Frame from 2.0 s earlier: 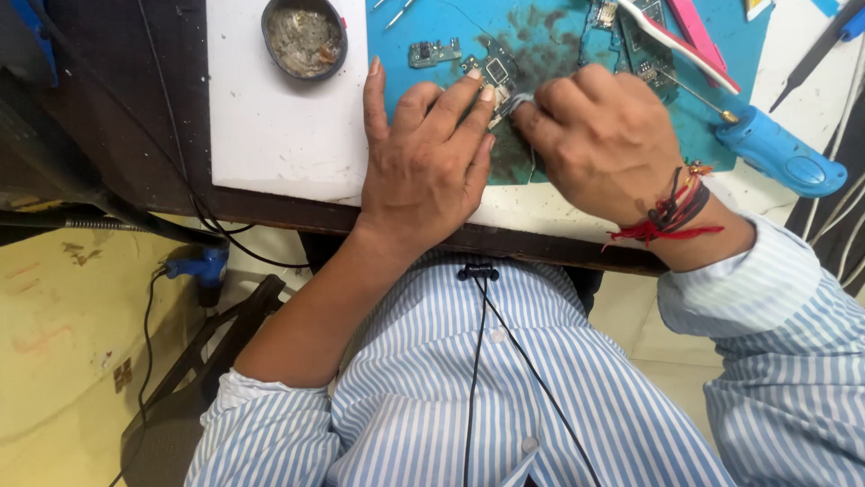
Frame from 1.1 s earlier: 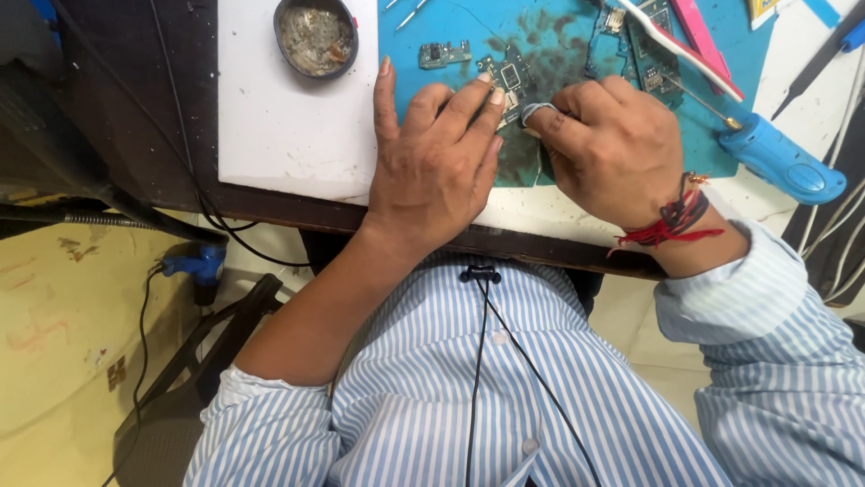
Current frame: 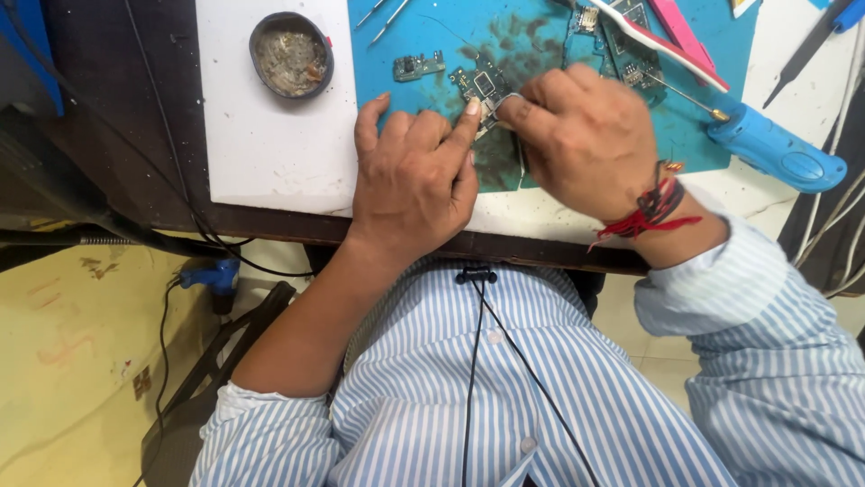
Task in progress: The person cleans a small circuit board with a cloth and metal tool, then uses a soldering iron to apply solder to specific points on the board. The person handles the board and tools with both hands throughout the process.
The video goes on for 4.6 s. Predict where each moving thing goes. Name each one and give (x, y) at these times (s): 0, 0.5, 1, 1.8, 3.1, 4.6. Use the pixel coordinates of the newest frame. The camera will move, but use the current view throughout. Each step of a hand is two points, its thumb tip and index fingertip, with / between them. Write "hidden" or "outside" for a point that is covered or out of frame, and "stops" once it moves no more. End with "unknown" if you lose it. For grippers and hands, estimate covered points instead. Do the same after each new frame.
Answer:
light blue stained cloth: (508, 101) (500, 110) (505, 106) hidden (514, 156) (505, 243)
left hand: (468, 155)/(478, 104) (463, 153)/(476, 102) (465, 157)/(475, 106) (462, 157)/(473, 104) (456, 161)/(464, 103) (496, 272)/(485, 256)
right hand: (522, 124)/(503, 113) (514, 134)/(500, 116) (516, 134)/(503, 118) (501, 156)/(489, 142) (504, 163)/(508, 148) unknown

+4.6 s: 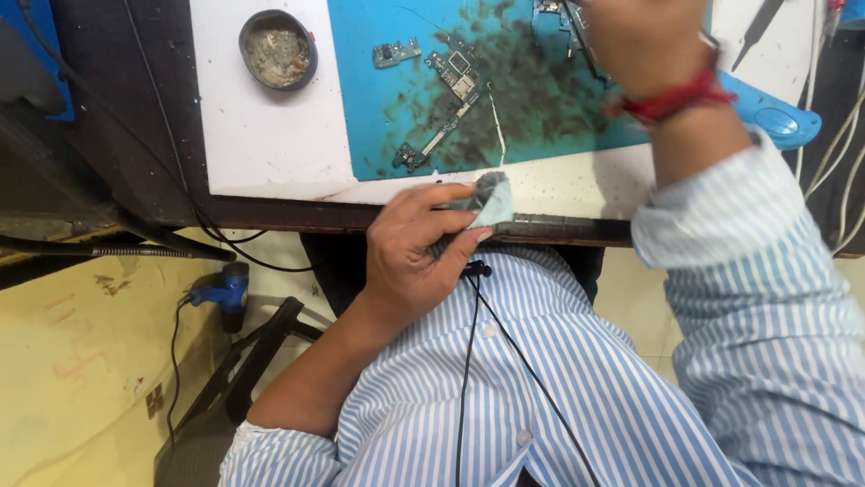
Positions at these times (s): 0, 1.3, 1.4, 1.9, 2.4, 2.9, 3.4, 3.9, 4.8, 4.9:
light blue stained cloth: (491, 203) (477, 251) (476, 251) (492, 179) (478, 199) (484, 222) (508, 240) (605, 180) (551, 115) (551, 115)
slim metal tweezers: hidden (564, 169) (562, 173) (593, 202) (545, 197) hidden hidden hidden (600, 105) (602, 104)
left hand: (484, 231)/(473, 217) (451, 262)/(423, 257) (454, 259)/(426, 256) (483, 215)/(491, 195) (483, 233)/(478, 221) (488, 218)/(490, 203) (502, 243)/(508, 211) (544, 272)/(553, 228) (471, 119)/(468, 94) (471, 118)/(467, 93)

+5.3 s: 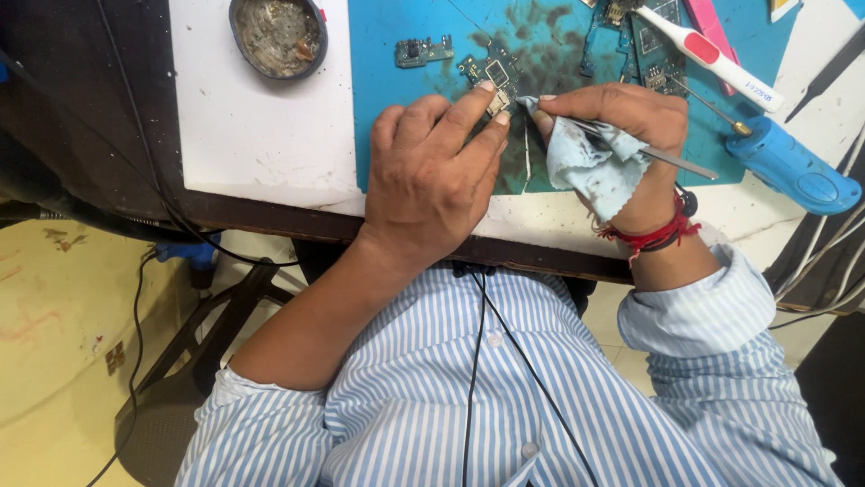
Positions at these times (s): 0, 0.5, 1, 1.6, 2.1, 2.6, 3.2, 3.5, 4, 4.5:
light blue stained cloth: (591, 161) (590, 158) (588, 159) (590, 161) (586, 166) (576, 178) (569, 183) (566, 184) stops
slim metal tweezers: (643, 149) (641, 147) (635, 149) (642, 152) (633, 162) (625, 173) (617, 190) (616, 190) (616, 192) (609, 196)
right hand: (539, 119)/(547, 107) (546, 116)/(552, 100) (540, 117)/(548, 95) (540, 121)/(546, 103) (534, 118)/(550, 101) (533, 134)/(542, 118) (533, 147)/(538, 123) stops

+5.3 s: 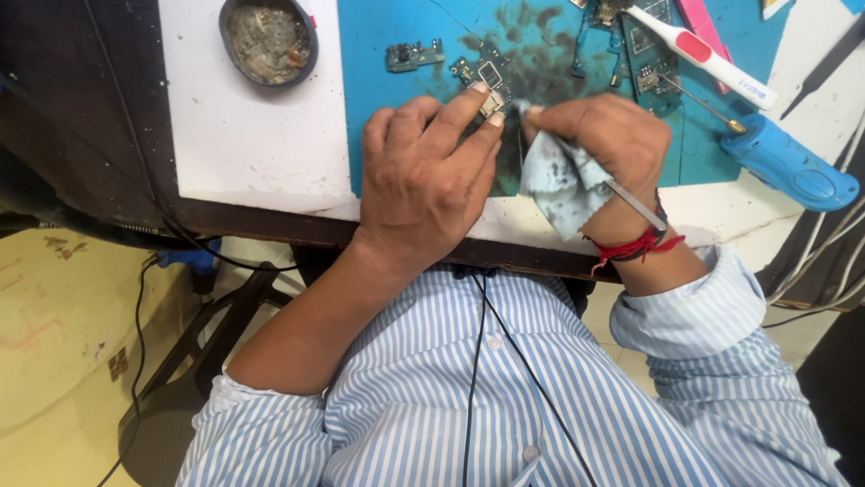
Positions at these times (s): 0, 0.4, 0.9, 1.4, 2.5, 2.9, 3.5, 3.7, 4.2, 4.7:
slim metal tweezers: (610, 184) (627, 189) (609, 202) (613, 196) (608, 192) (610, 187) (607, 197) (611, 196) (611, 189) (609, 188)
right hand: (528, 141)/(536, 124) (535, 144)/(551, 129) (532, 168)/(525, 136) (535, 157)/(531, 128) (532, 166)/(529, 133) stops

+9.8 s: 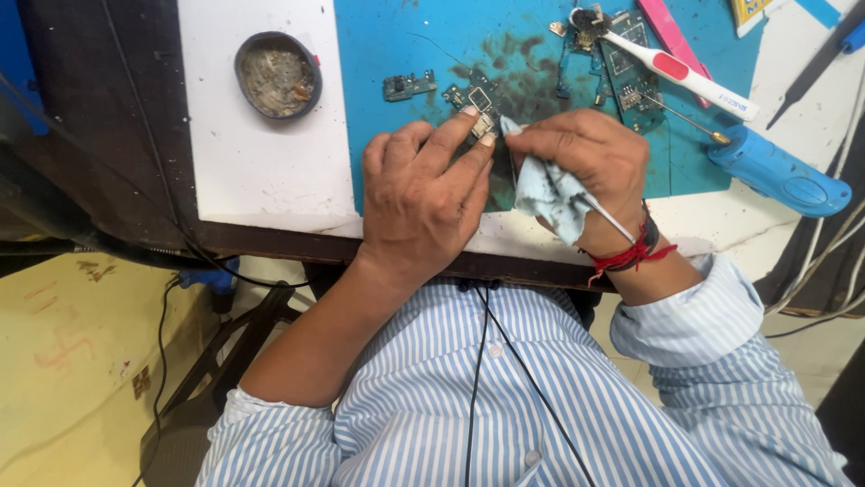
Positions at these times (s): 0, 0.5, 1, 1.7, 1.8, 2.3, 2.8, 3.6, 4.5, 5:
light blue stained cloth: (550, 192) (550, 193) (553, 193) (548, 193) (553, 194) (553, 196) (554, 195) (556, 184) (552, 179) (556, 173)
slim metal tweezers: (587, 199) (585, 199) (591, 197) (585, 197) (591, 197) (591, 197) (592, 197) (590, 185) (588, 181) (592, 175)
right hand: (515, 176)/(513, 137) (516, 176)/(514, 138) (519, 170)/(516, 140) (516, 170)/(511, 137) (516, 172)/(513, 141) (514, 171)/(511, 140) (516, 166)/(511, 140) (510, 152)/(507, 128) (511, 145)/(507, 123) (514, 142)/(510, 115)

